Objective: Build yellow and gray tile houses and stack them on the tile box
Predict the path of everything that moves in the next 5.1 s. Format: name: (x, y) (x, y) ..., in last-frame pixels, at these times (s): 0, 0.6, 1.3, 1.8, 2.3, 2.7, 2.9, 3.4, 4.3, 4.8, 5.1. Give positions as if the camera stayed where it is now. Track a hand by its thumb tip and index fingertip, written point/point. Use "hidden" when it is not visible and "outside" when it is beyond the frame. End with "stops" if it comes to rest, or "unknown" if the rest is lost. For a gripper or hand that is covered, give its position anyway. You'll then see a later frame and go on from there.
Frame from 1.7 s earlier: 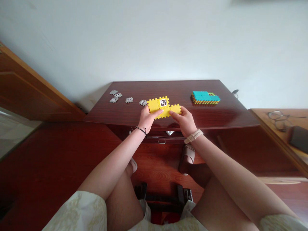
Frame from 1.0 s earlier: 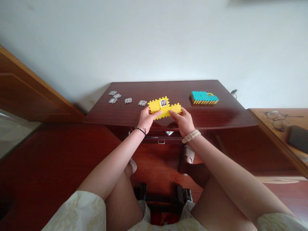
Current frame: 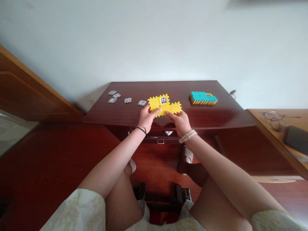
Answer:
yellow tile panel with white window: (163, 105) (165, 104) (173, 100) (204, 93) (206, 93) (207, 93) (206, 93) (205, 94) hidden hidden (206, 96)
left hand: (164, 109)/(158, 105) (166, 111)/(161, 108) (159, 106)/(159, 108) (158, 107)/(157, 110) (158, 107)/(157, 110) (158, 108)/(158, 110) (158, 108)/(158, 110) (158, 108)/(158, 110) (157, 108)/(157, 110) (165, 111)/(165, 111) (189, 109)/(187, 101)
right hand: (165, 111)/(170, 110) (167, 110)/(172, 111) (174, 105)/(180, 105) (204, 96)/(210, 98) (211, 95)/(216, 96) (210, 96)/(216, 97) (210, 95)/(215, 96) (210, 97)/(212, 97) unknown

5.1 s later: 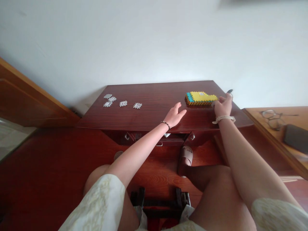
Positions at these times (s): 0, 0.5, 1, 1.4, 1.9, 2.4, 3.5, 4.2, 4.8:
left hand: (185, 111)/(182, 103) (193, 105)/(191, 98) (194, 106)/(193, 98) (193, 106)/(194, 98) (192, 106)/(193, 97) (191, 106)/(193, 99) (191, 107)/(194, 99) (190, 107)/(195, 101) (188, 106)/(194, 100)
right hand: (216, 103)/(225, 94) (211, 103)/(220, 93) (209, 103)/(209, 96) (207, 103)/(208, 98) (207, 102)/(208, 98) (206, 102)/(210, 96) (206, 103)/(210, 96) (208, 103)/(206, 98) (211, 101)/(209, 95)

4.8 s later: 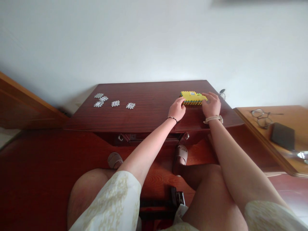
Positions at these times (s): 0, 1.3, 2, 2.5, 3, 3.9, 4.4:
gray window tile: (131, 106) (131, 106) (137, 110) (142, 121) (146, 118) (146, 123) (145, 123)
gray window tile: (98, 105) hidden (116, 114) stops
plain gray tile: (99, 96) hidden (125, 102) stops
left hand: (181, 106)/(187, 100) (111, 94)/(106, 95) (139, 113)/(137, 107) (146, 125)/(144, 118) (147, 120)/(147, 111) (144, 120)/(146, 117) (144, 121)/(143, 120)
right hand: (204, 101)/(202, 95) (161, 118)/(162, 112) (161, 118)/(161, 112) (162, 119)/(161, 113) (148, 120)/(148, 115) (152, 122)/(147, 119) (147, 126)/(145, 119)

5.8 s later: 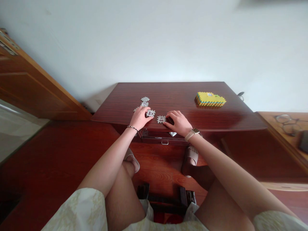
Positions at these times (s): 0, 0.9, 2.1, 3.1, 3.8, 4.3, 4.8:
gray window tile: (162, 119) (162, 119) (170, 120) stops
gray window tile: (151, 114) (160, 111) (161, 119) stops
left hand: (152, 117)/(151, 111) (160, 111)/(156, 112) (162, 121)/(164, 117) (163, 123)/(165, 120) stops
right hand: (164, 123)/(166, 120) (163, 120)/(163, 109) (171, 123)/(170, 119) (171, 123)/(168, 120) stops

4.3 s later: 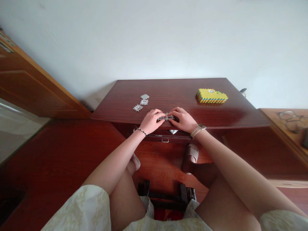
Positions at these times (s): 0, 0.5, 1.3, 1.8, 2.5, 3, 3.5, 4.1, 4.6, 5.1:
gray window tile: (138, 108) (138, 108) (138, 108) (138, 108) (138, 108) (140, 108) (144, 108) (160, 109) (166, 114) (168, 114)
left hand: (164, 119)/(167, 118) (163, 120)/(166, 117) (186, 127)/(187, 123) (189, 127)/(192, 119) (140, 111)/(137, 106) (139, 112)/(139, 108) (144, 110)/(143, 105) (160, 113)/(162, 104) (166, 117)/(170, 107) (168, 117)/(172, 107)

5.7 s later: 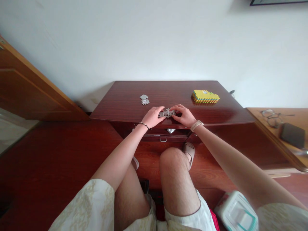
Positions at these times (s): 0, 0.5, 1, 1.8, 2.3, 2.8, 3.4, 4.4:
gray window tile: (161, 115) (155, 116) stops
left hand: (164, 117)/(165, 108) (159, 117)/(161, 111) (159, 117)/(161, 112) (160, 117)/(162, 112) (160, 117)/(162, 112) (160, 117)/(163, 113) (155, 110)/(156, 108) (149, 110)/(144, 105)

